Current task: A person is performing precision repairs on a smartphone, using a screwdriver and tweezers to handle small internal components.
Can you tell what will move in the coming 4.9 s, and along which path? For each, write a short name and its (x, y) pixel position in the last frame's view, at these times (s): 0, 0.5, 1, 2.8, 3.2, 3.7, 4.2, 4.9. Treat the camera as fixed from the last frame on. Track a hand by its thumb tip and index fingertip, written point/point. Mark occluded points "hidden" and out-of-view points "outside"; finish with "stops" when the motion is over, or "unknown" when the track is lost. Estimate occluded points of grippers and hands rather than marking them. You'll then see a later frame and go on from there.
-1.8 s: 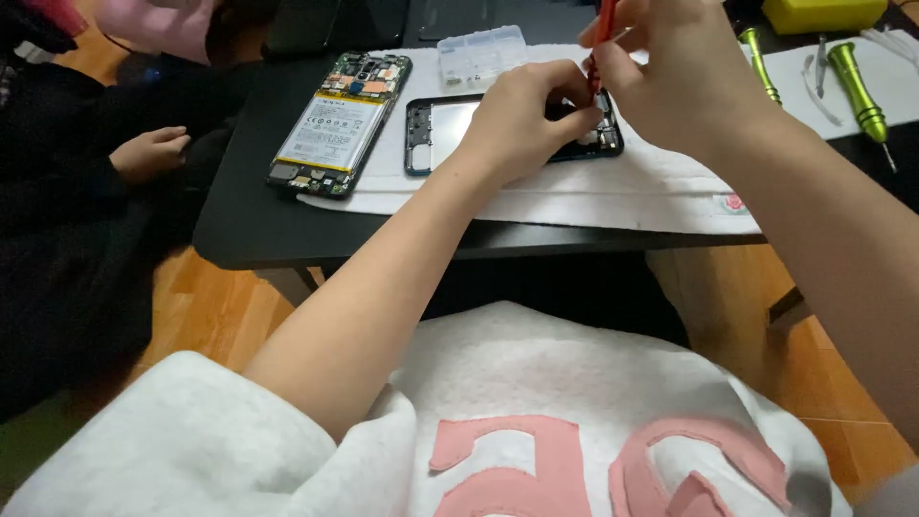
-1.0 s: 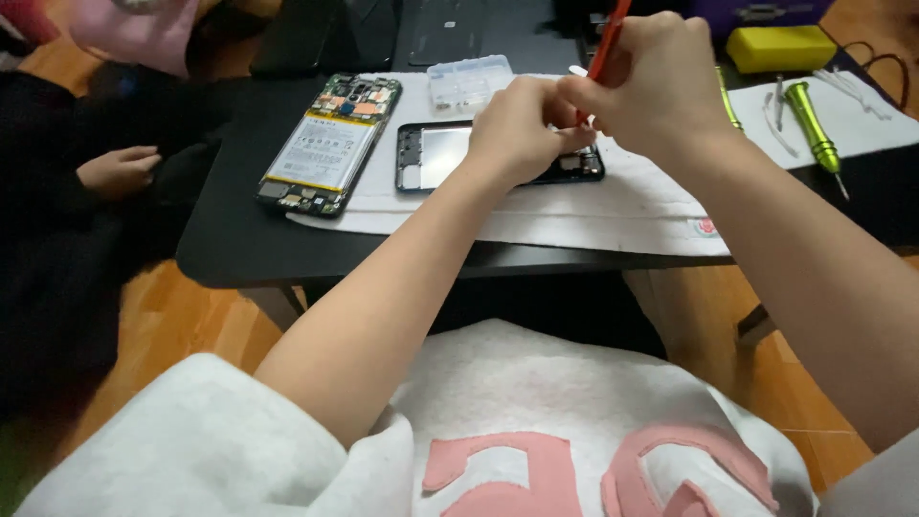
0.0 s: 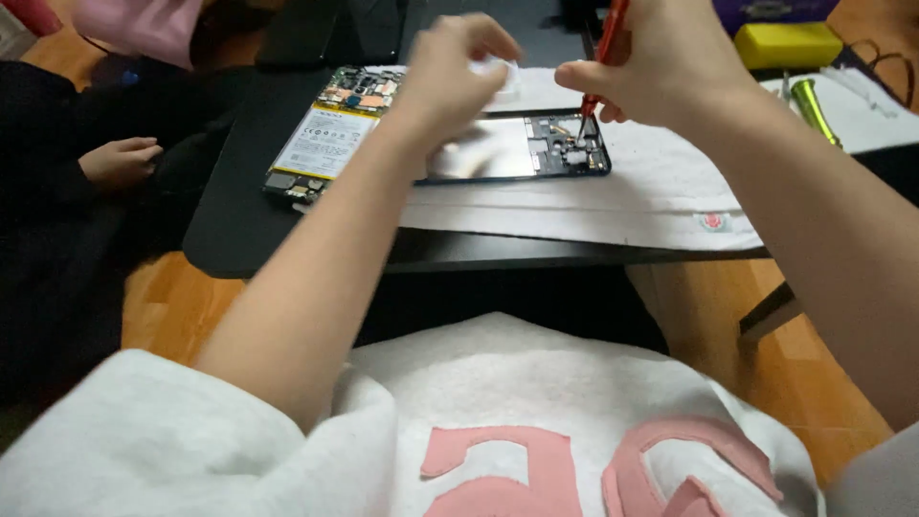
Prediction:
red precision screwdriver: (607, 43) (701, 53) (749, 65) (637, 111) (627, 112) (685, 91) (694, 82) (646, 110)
left hand: (497, 67)/(520, 61) (475, 89)/(472, 69) (489, 79)/(470, 78) (571, 112)/(569, 98) (561, 125)/(590, 124) (578, 123)/(584, 119) (589, 138)/(587, 139) (582, 133)/(584, 121)
right hand: (558, 75)/(604, 84) (691, 14)/(684, 55) (739, 10)/(717, 23) (596, 128)/(628, 114) (589, 128)/(618, 101) (644, 78)/(665, 78) (655, 64)/(670, 75) (597, 121)/(634, 102)

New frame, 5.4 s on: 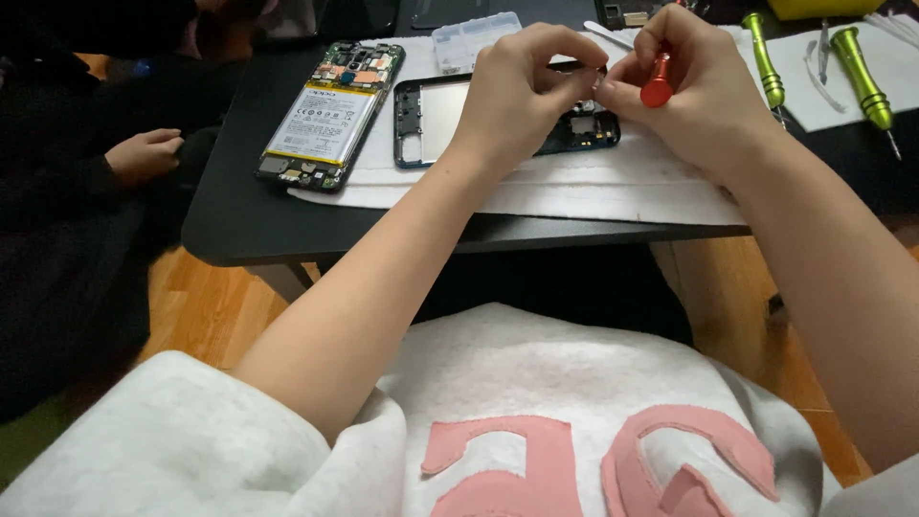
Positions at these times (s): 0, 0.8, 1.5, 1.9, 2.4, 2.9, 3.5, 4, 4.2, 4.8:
red precision screwdriver: (659, 78) (666, 77) (689, 67) (690, 64) (687, 57) (678, 60) (663, 62) (650, 74) (648, 76) (662, 71)
small metal bracket: (597, 86) (609, 77) (614, 64) (617, 63) (609, 61) hidden hidden (588, 93) stops
left hand: (595, 76)/(605, 71) (603, 62)/(623, 53) (601, 67)/(595, 44) (603, 69)/(593, 51) (601, 66)/(594, 63) (580, 102)/(623, 61) (590, 108)/(605, 69) (575, 79)/(584, 73) (583, 89)/(588, 84) (573, 91)/(599, 84)
right hand: (601, 92)/(642, 72) (613, 82)/(650, 70) (633, 78)/(671, 57) (637, 76)/(652, 54) (641, 71)/(642, 55) (649, 75)/(665, 54) (612, 108)/(645, 76) (603, 107)/(636, 83) (601, 110)/(632, 84) (620, 87)/(643, 74)

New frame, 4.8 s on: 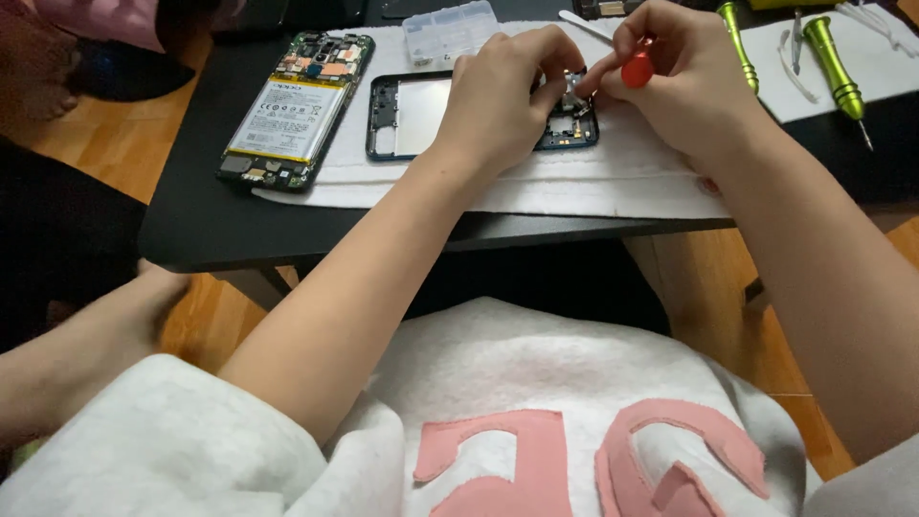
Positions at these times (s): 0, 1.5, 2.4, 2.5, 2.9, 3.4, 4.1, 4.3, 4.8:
red precision screwdriver: (639, 63) (652, 45) (621, 63) (617, 56) (611, 56) (610, 57) (617, 60) (633, 47) (648, 49)
left hand: (550, 85)/(576, 77) (579, 101)/(576, 104) (567, 106)/(563, 107) (571, 106)/(566, 103) (576, 106)/(566, 102) (575, 111)/(570, 105) (484, 47)/(502, 23) (455, 52)/(449, 19) (476, 62)/(462, 43)
right hand: (597, 80)/(619, 66) (620, 59)/(626, 47) (586, 104)/(598, 82) (589, 101)/(597, 76) (583, 97)/(604, 69) (589, 96)/(602, 67) (586, 99)/(611, 63) (603, 81)/(627, 53) (611, 53)/(636, 46)

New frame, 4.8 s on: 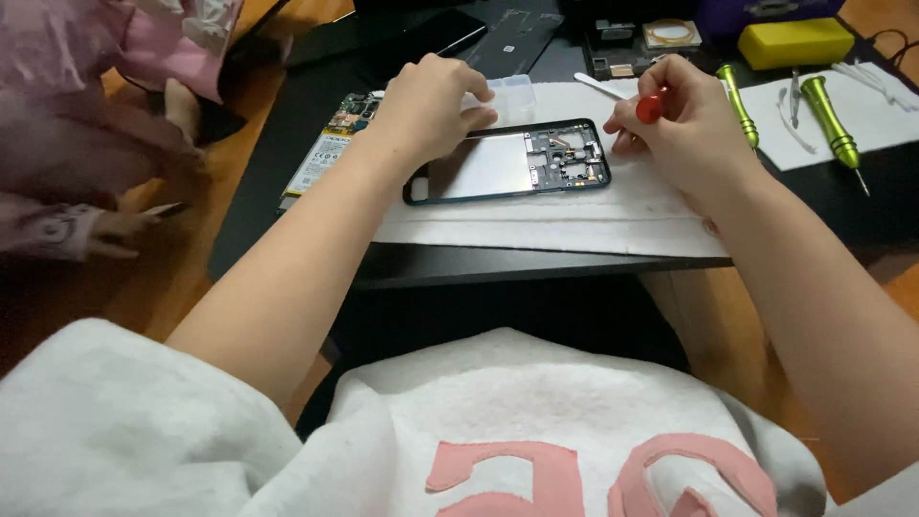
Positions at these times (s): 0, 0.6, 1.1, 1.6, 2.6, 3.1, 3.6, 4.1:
left hand: (498, 115)/(486, 99) (471, 76)/(476, 78) (485, 109)/(492, 110) (479, 109)/(486, 121) (465, 127)/(489, 101) (466, 116)/(485, 106) (472, 121)/(487, 109) (481, 119)/(493, 99)

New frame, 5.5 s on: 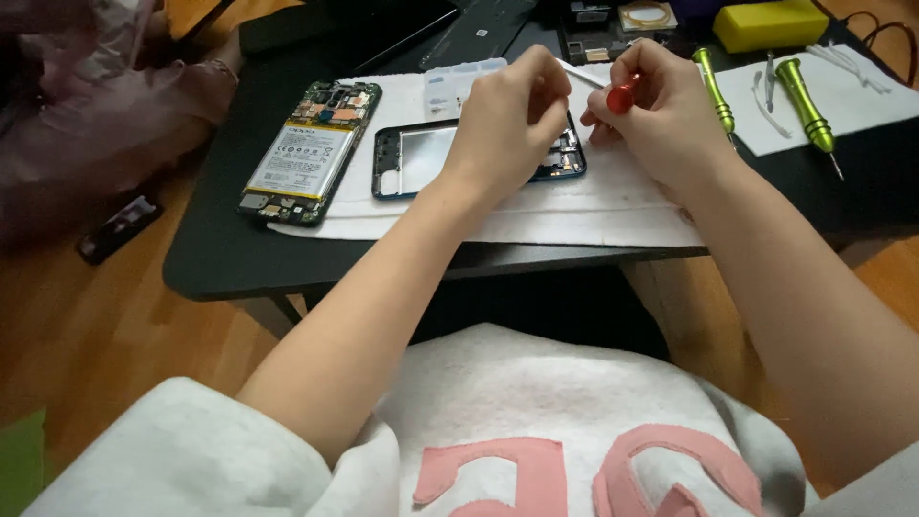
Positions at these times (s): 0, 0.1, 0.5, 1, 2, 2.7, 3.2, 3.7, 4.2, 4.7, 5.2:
red precision screwdriver: (622, 96) (637, 86) (670, 57) (678, 44) (675, 47) (590, 53) (588, 42) (591, 39) (588, 47) (581, 53) (582, 59)
left hand: (554, 102)/(559, 98) (557, 102)/(557, 92) (554, 103)/(565, 84) (562, 86)/(559, 61) (558, 80)/(558, 64) (565, 90)/(584, 71) (533, 115)/(577, 83) (527, 122)/(572, 83) (575, 127)/(574, 85) (577, 136)/(572, 82) (557, 147)/(572, 85)
right hand: (589, 99)/(614, 95) (601, 76)/(618, 86) (711, 9)/(626, 55) (660, 27)/(641, 47) (646, 32)/(632, 41) (588, 0)/(617, 43) (574, 35)/(588, 53) (575, 36)/(583, 43) (578, 36)/(584, 57) (577, 34)/(592, 68) (584, 44)/(594, 71)

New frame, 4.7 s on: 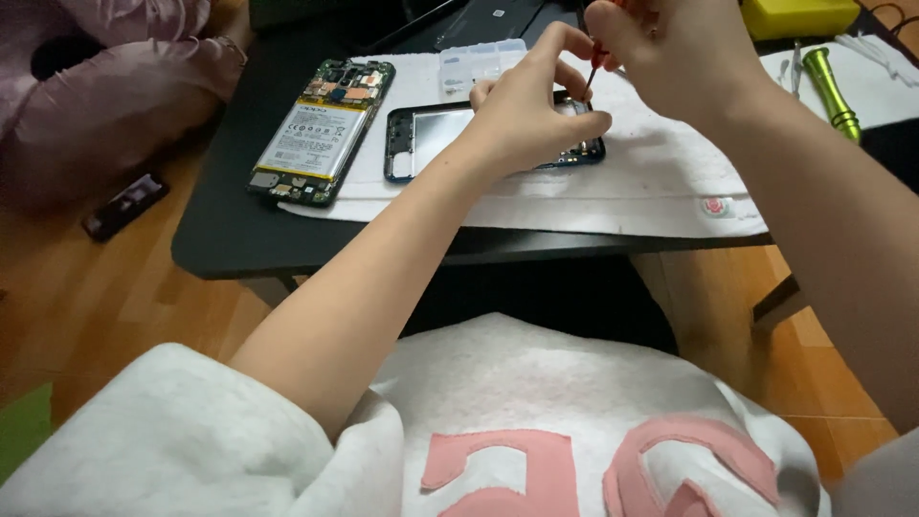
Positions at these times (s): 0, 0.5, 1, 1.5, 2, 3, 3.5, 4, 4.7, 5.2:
left hand: (597, 121)/(593, 65) (575, 132)/(594, 67) (583, 135)/(587, 73) (588, 143)/(586, 78) (590, 146)/(587, 78) (568, 123)/(595, 88) (582, 99)/(580, 105) (583, 101)/(581, 103) (583, 115)/(580, 97) (590, 114)/(575, 81)
right hand: (600, 14)/(615, 51) (607, 24)/(616, 54) (593, 32)/(599, 43) (588, 34)/(596, 46) (595, 34)/(598, 46) (578, 48)/(600, 39) (589, 27)/(593, 24) (593, 56)/(588, 45) (584, 50)/(613, 48) (574, 49)/(614, 38)

